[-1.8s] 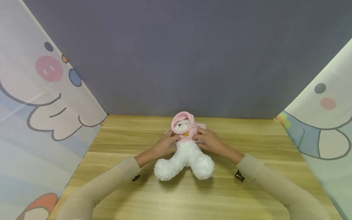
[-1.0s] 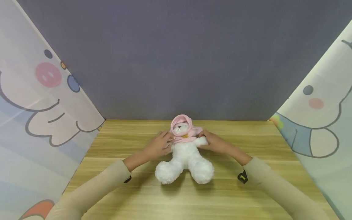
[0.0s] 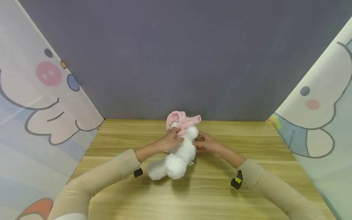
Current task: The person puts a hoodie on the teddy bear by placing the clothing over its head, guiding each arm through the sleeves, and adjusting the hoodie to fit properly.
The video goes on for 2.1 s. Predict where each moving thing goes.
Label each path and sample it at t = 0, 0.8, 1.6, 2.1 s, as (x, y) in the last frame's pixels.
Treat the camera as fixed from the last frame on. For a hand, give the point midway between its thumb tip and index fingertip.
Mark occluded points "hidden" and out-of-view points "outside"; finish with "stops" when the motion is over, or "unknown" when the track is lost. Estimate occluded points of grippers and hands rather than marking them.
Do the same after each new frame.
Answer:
white teddy bear: (183, 152) (191, 147) (188, 147) (185, 148)
left hand: (182, 136) (185, 145) (177, 131) (179, 134)
right hand: (192, 141) (181, 135) (197, 131) (187, 130)

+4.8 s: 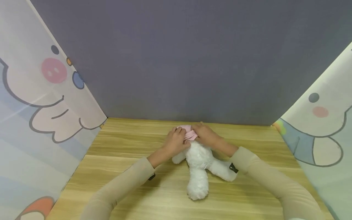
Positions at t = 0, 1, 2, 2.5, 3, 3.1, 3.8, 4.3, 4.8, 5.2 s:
white teddy bear: (199, 156) (196, 155) (197, 157) (197, 156) (198, 157) (198, 157) (198, 156) (198, 152) (195, 147) (195, 147)
small pink hoodie: (189, 133) (193, 134) (193, 138) (190, 137) (189, 139) (190, 139) (195, 140) (199, 137) (192, 129) (191, 129)
left hand: (185, 140) (187, 139) (187, 144) (187, 133) (186, 139) (186, 140) (186, 141) (192, 135) (184, 129) (183, 131)
right hand: (191, 136) (199, 138) (197, 137) (197, 135) (196, 137) (196, 138) (199, 138) (205, 138) (202, 127) (199, 128)

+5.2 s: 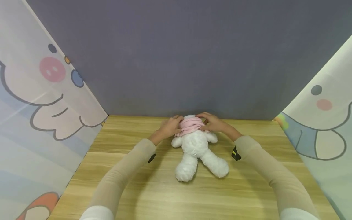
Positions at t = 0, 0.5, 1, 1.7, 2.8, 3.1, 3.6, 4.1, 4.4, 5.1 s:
small pink hoodie: (191, 125) (191, 129) (191, 130) (188, 125) (188, 121) (188, 122) (195, 130) (196, 129) (194, 132) (194, 129)
left hand: (183, 127) (181, 130) (181, 131) (178, 130) (180, 130) (184, 133) (191, 145) (193, 141) (191, 149) (187, 145)
right hand: (198, 124) (200, 129) (200, 130) (198, 127) (197, 124) (194, 127) (201, 142) (198, 144) (195, 148) (200, 143)

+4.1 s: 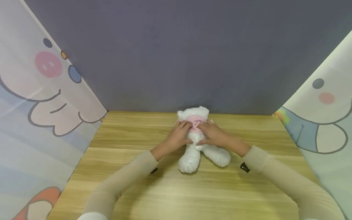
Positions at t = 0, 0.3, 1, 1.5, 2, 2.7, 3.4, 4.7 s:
left hand: (193, 137) (191, 144) (187, 140) (185, 140) (193, 138) (191, 143) (186, 134) (183, 141)
right hand: (197, 139) (195, 143) (199, 138) (201, 137) (206, 134) (205, 140) (202, 128) (205, 143)

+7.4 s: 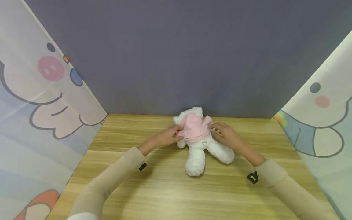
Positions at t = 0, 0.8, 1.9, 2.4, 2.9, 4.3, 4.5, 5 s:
white teddy bear: (198, 141) (197, 141) (195, 146) (195, 148) (196, 149) (194, 149) (194, 149) (197, 148)
small pink hoodie: (195, 128) (193, 127) (192, 132) (191, 137) (189, 136) (192, 140) (191, 140) (195, 134)
left hand: (182, 135) (178, 131) (185, 147) (188, 153) (186, 154) (186, 159) (185, 160) (191, 143)
right hand: (211, 132) (205, 139) (204, 144) (202, 153) (204, 139) (202, 156) (201, 156) (216, 136)

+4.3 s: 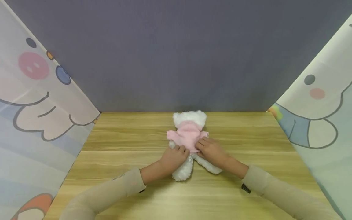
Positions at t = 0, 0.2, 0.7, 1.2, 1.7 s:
white teddy bear: (191, 145) (190, 145) (194, 145) (196, 134) (186, 134)
small pink hoodie: (188, 136) (187, 136) (191, 130) (185, 120) (174, 121)
left hand: (183, 156) (182, 157) (187, 140) (185, 129) (177, 126)
right hand: (199, 152) (197, 152) (212, 132) (202, 123) (190, 128)

